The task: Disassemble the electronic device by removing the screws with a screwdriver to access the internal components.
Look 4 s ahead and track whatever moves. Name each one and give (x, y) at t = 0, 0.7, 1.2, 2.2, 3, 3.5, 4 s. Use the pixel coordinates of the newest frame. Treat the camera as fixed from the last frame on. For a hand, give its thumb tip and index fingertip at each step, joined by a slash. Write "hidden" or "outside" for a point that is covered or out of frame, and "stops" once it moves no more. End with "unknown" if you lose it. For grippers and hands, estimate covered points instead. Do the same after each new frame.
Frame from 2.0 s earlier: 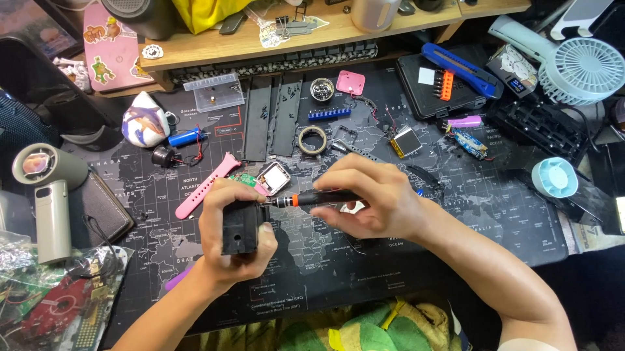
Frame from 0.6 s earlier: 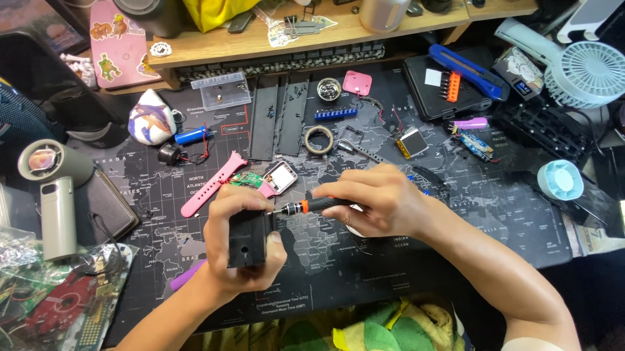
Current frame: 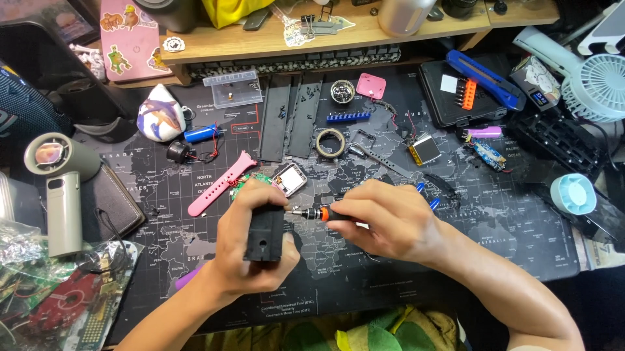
black rectangular plastic device: (266, 234) (265, 225) (267, 224) (272, 218) (290, 238) (298, 251) (301, 257)
black and orange screwdriver: (338, 214) (342, 211) (344, 214) (346, 207) (336, 200) (349, 232) (356, 235)
left hand: (286, 235)/(283, 205) (287, 232)/(284, 203) (291, 230)/(288, 199) (292, 236)/(287, 186) (312, 272)/(293, 199) (318, 279)/(301, 221) (328, 289)/(305, 225)
right hand: (334, 229)/(338, 207) (340, 219)/(340, 205) (335, 224)/(342, 209) (332, 219)/(330, 195) (314, 224)/(316, 215) (340, 262)/(338, 251) (346, 264)/(341, 251)

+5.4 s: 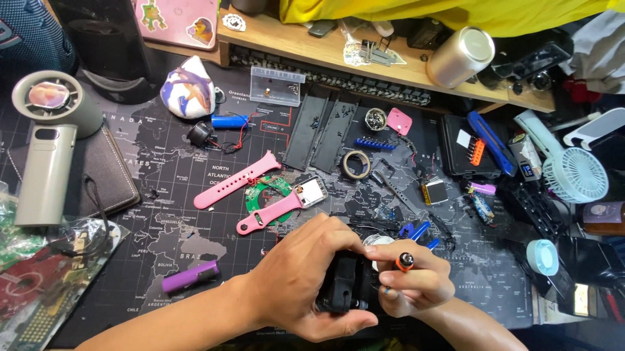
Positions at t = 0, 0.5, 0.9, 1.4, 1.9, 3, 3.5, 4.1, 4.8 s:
black rectangular plastic device: (345, 283) (345, 285) (344, 287) (344, 273) (339, 258) (343, 267) (345, 266) (352, 264) (351, 269)
black and orange screwdriver: (403, 264) (398, 267) (393, 268) (392, 240) (386, 227) (392, 218) (390, 223) (393, 223) (387, 225)
left hand: (373, 322)/(362, 251) (374, 330)/(359, 252) (374, 325)/(364, 249) (373, 303)/(355, 240) (361, 283)/(343, 225) (360, 291)/(345, 237) (363, 288)/(349, 233) (380, 299)/(362, 232) (385, 312)/(365, 237)
right hand: (392, 291)/(388, 278) (382, 293)/(381, 280) (377, 293)/(375, 279) (376, 262)/(375, 256) (369, 247)/(367, 237) (377, 250)/(379, 236) (376, 249)/(379, 240) (374, 245)/(375, 237) (373, 250)/(370, 244)

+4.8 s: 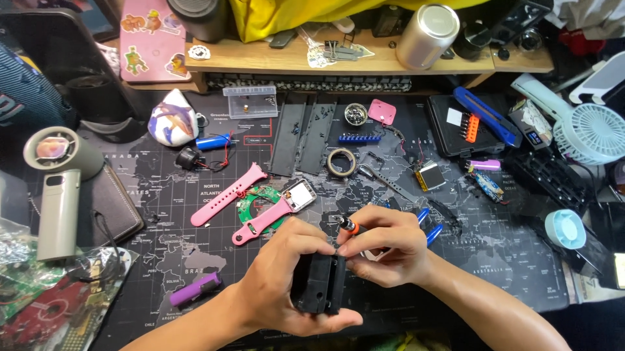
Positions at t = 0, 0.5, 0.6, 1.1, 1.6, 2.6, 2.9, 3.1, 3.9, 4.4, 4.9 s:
black rectangular plastic device: (318, 283) (320, 283) (320, 283) (319, 283) (320, 281) (313, 270) (299, 253) (288, 245) (287, 247) (287, 249) (285, 254)
black and orange screwdriver: (358, 231) (359, 230) (360, 231) (361, 231) (360, 230) (361, 224) (367, 219) (370, 227) (360, 229) stops
left hand: (359, 323)/(328, 248) (356, 318)/(330, 249) (357, 323)/(330, 248) (351, 307)/(332, 251) (350, 306)/(333, 250) (338, 297)/(324, 240) (321, 280)/(306, 226) (306, 269)/(293, 218) (306, 274)/(289, 221) (315, 278)/(291, 221) (323, 287)/(294, 226)
right hand: (346, 259)/(342, 253) (348, 259)/(342, 253) (348, 261)/(342, 252) (347, 261)/(342, 254) (348, 259)/(342, 254) (342, 250)/(339, 241) (351, 230)/(360, 198) (356, 232)/(357, 222) (345, 235)/(345, 225) (346, 237)/(346, 227) (342, 238)/(340, 226)

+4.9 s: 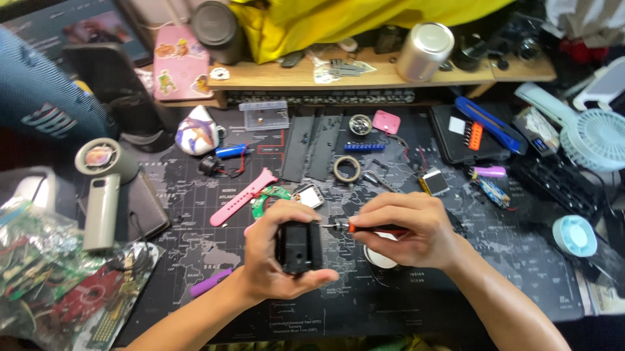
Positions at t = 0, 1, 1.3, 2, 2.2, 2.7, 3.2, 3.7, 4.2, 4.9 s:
black rectangular plastic device: (300, 247) (301, 248) (304, 246) (306, 258) (305, 259) (301, 255) (298, 253) (298, 251) (297, 247) (293, 240)
black and orange screwdriver: (366, 227) (372, 222) (374, 222) (375, 233) (374, 234) (370, 239) (369, 242) (370, 244) (366, 241) (363, 234)
left hand: (335, 278)/(309, 221) (339, 280)/(314, 220) (340, 281)/(318, 219) (337, 267)/(320, 231) (330, 266)/(319, 235) (322, 258)/(315, 229) (317, 257)/(309, 228) (318, 254)/(310, 225) (317, 253)/(310, 224) (313, 247)/(308, 217)
right hand: (353, 235)/(352, 224) (360, 227)/(352, 214) (364, 228)/(364, 215) (358, 242)/(361, 231) (359, 243)/(361, 233) (355, 255)/(363, 237) (361, 247)/(358, 232) (362, 246)/(363, 235) (354, 250)/(353, 232) (350, 243)/(357, 230)

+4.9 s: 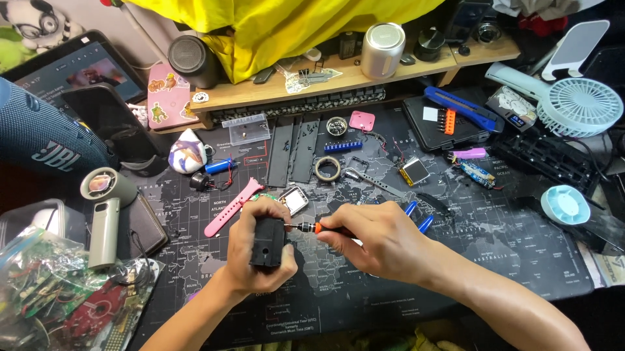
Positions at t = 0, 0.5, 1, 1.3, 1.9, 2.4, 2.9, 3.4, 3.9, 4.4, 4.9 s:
black rectangular plastic device: (269, 242) (269, 238) (276, 240) (278, 241) (276, 246) (274, 241) (266, 244) (243, 256) (245, 238) (271, 234) (253, 221)
right hand: (322, 239)/(328, 226) (319, 239)/(322, 228) (318, 238)/(324, 232) (320, 236)/(319, 234) (321, 240)/(318, 234) (319, 242)/(320, 229) (310, 249)/(314, 237) (314, 231)/(302, 241) (314, 238)/(314, 223) (313, 234)/(321, 247) (316, 225)/(319, 222)

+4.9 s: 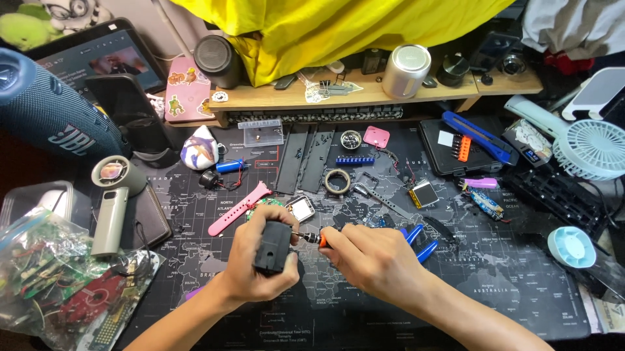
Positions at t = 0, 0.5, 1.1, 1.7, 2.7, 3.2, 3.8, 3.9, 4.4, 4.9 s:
black rectangular plastic device: (273, 246) (272, 265) (270, 250) (342, 285) stops
black and orange screwdriver: (336, 243) (340, 249) (340, 239) (370, 185) (362, 185) (362, 184) (364, 177) (364, 178) (350, 194) (349, 196)
left hand: (294, 260)/(290, 231) (291, 261)/(291, 237) (291, 247)/(286, 223) (315, 247)/(333, 212) (329, 261)/(310, 227) (332, 264)/(305, 231) (293, 155)/(295, 159) (293, 153)/(292, 162) (303, 176)/(305, 179) (301, 176)/(303, 180)
right hand: (327, 244)/(331, 242) (322, 252)/(324, 265) (330, 239)/(315, 250) (360, 186)/(354, 169) (359, 186)/(357, 176) (354, 187)/(354, 178) (358, 178)/(357, 169) (358, 178)/(356, 170) (345, 195)/(341, 188) (344, 197)/(342, 190)

